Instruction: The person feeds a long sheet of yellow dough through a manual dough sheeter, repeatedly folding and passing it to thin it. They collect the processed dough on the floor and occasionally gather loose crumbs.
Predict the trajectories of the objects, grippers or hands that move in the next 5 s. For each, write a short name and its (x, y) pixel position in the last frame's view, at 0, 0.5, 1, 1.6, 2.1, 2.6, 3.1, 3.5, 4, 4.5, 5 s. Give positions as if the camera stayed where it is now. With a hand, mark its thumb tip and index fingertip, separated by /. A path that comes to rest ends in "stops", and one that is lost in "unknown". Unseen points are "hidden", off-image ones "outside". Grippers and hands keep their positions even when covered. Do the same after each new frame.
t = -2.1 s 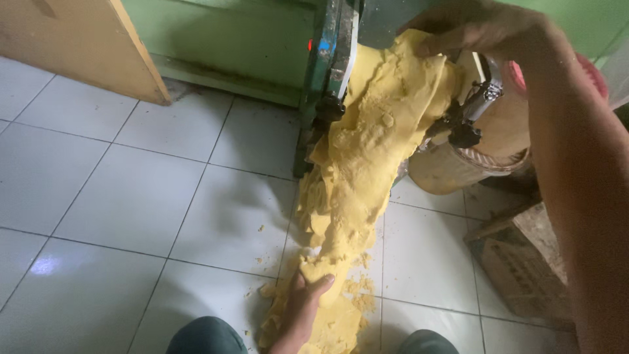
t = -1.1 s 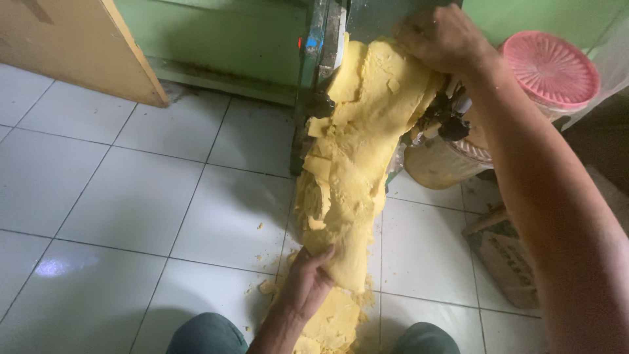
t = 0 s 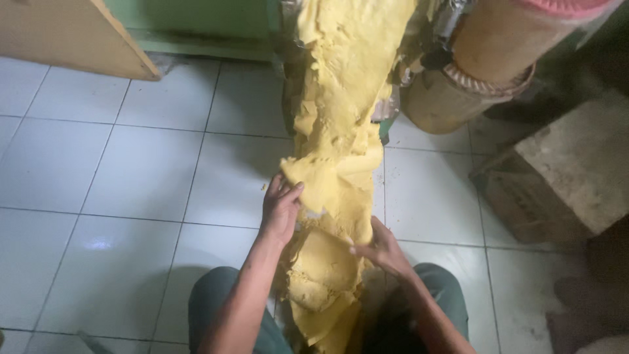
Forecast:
long yellow dough sheet: (342, 98) (346, 142) (346, 142) (346, 142) (346, 142) (346, 142) (346, 142) (346, 142) (346, 142) (347, 126) (347, 124)
small yellow dough slab: (329, 258) (364, 185) (351, 51) (348, 45) (347, 35) (358, 31) stops
left hand: (304, 186)/(292, 166) (370, 191)/(368, 179) (361, 80)/(348, 85) (321, 261)/(317, 244) (317, 267)/(313, 251) (306, 266)/(304, 254) (217, 177)/(182, 168) (276, 140)/(271, 117) (311, 213)/(309, 191) (317, 139)/(321, 122) (331, 90)/(343, 73)
right hand: (347, 247)/(358, 212) (383, 206)/(364, 178) (386, 7)/outside outside outside (368, 238)/(372, 225) (395, 228)/(402, 213) (402, 150)/(411, 136) (371, 216)/(371, 191) (366, 129)/(370, 113) (363, 100)/(360, 84)

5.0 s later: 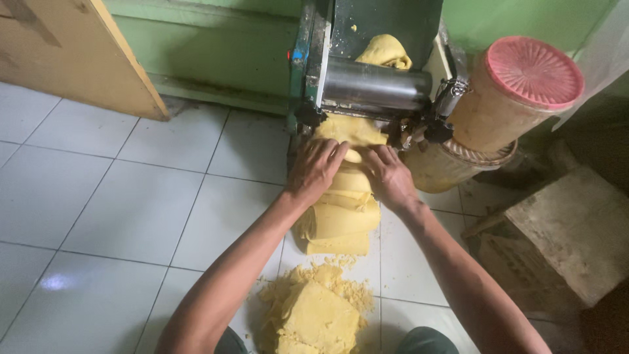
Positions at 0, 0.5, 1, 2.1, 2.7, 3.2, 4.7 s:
long yellow dough sheet: (344, 182) (348, 175) (351, 157) (346, 179) (346, 184) (343, 169) (325, 223)
folded ragged yellow dough piece: (318, 317) (318, 317) (318, 317) (318, 317) (318, 317) (318, 317) (317, 336)
left hand: (333, 153)/(345, 140) (342, 108)/(370, 89) (364, 40)/(366, 40) (289, 184)/(298, 184) (297, 213)/(302, 207) (317, 223)/(311, 205) (275, 340)/(263, 325)
right hand: (363, 164)/(361, 151) (393, 123)/(391, 101) (406, 62)/(402, 59) (382, 197)/(361, 195) (363, 223)/(355, 220) (370, 93)/(366, 84) (364, 343)/(368, 329)

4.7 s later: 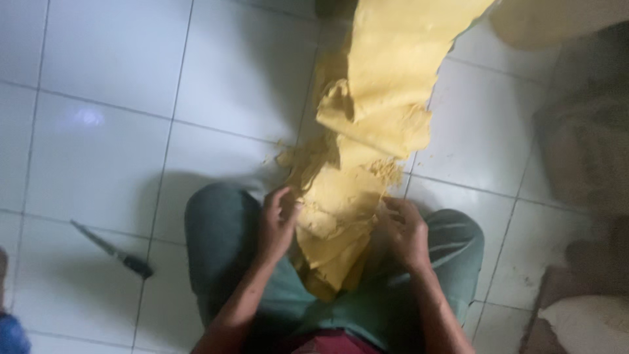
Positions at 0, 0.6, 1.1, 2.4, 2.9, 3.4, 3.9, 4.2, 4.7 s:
long yellow dough sheet: (393, 74) (393, 74) (393, 74) (393, 74) (423, 5) outside outside outside outside
folded ragged yellow dough piece: (339, 202) (333, 200) (345, 211) (452, 195) hidden hidden hidden hidden hidden
left hand: (295, 199)/(283, 183) (321, 222)/(308, 205) (334, 237)/(305, 191) (484, 95)/(496, 46) outside outside outside (348, 86)/(330, 55) (356, 141)/(317, 100)
right hand: (387, 212)/(392, 198) (352, 196)/(366, 192) (403, 225)/(402, 210) (485, 138)/(506, 81) outside outside unknown

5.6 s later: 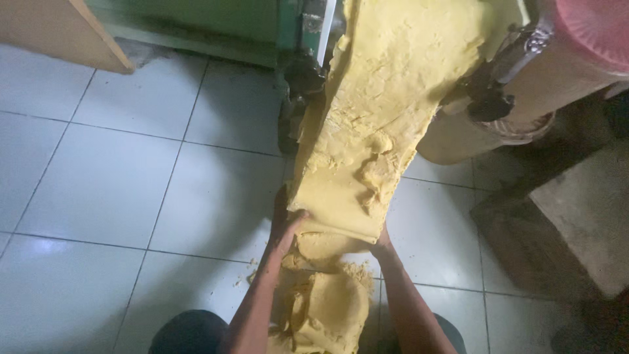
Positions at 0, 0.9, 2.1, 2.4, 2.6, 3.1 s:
long yellow dough sheet: (371, 123) (333, 231) (337, 177) (339, 175) (349, 153) (344, 154)
left hand: (310, 209)/(288, 178) outside/(289, 332) (311, 305)/(291, 294) (337, 274)/(342, 244) (337, 274)/(355, 247) (333, 309)/(345, 282)
right hand: (365, 203)/(358, 187) outside/(355, 329) (364, 346)/(338, 320) (348, 316)/(338, 296) (347, 327)/(341, 312) (333, 321)/(330, 308)

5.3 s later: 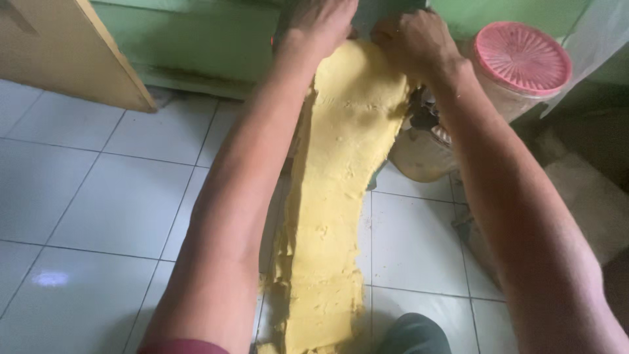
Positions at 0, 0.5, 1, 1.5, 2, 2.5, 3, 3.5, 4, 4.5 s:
long yellow dough sheet: (332, 187) (331, 201) (329, 219) (340, 198) (339, 177) (328, 194) (339, 212) (338, 219) (326, 219) (327, 198)

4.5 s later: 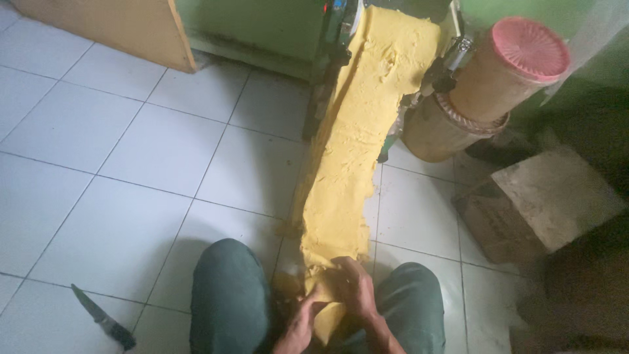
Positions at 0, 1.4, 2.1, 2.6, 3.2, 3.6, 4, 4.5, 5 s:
long yellow dough sheet: (359, 133) (359, 133) (359, 133) (359, 133) (359, 133) (359, 133) (359, 133) (359, 133) (356, 150)
clump of yellow dough scraps: (327, 305) (324, 305) (315, 314) (303, 281) (303, 281) (312, 300) (308, 309) (327, 298) (324, 305)
left hand: (304, 274)/(324, 272) (316, 274)/(329, 273) (300, 257)/(291, 249) (298, 180)/(298, 164) (234, 182)/(226, 170) (310, 340)/(278, 324) (317, 326)/(303, 324) (335, 312)/(314, 298) (296, 217)/(281, 208)
right hand: (333, 278)/(335, 263) (329, 292)/(332, 279) (324, 303)/(324, 289) (324, 292)/(323, 279) (338, 305)/(340, 293) (342, 295)/(340, 280) (291, 308)/(304, 297) (316, 275)/(322, 265) (370, 217)/(369, 218)

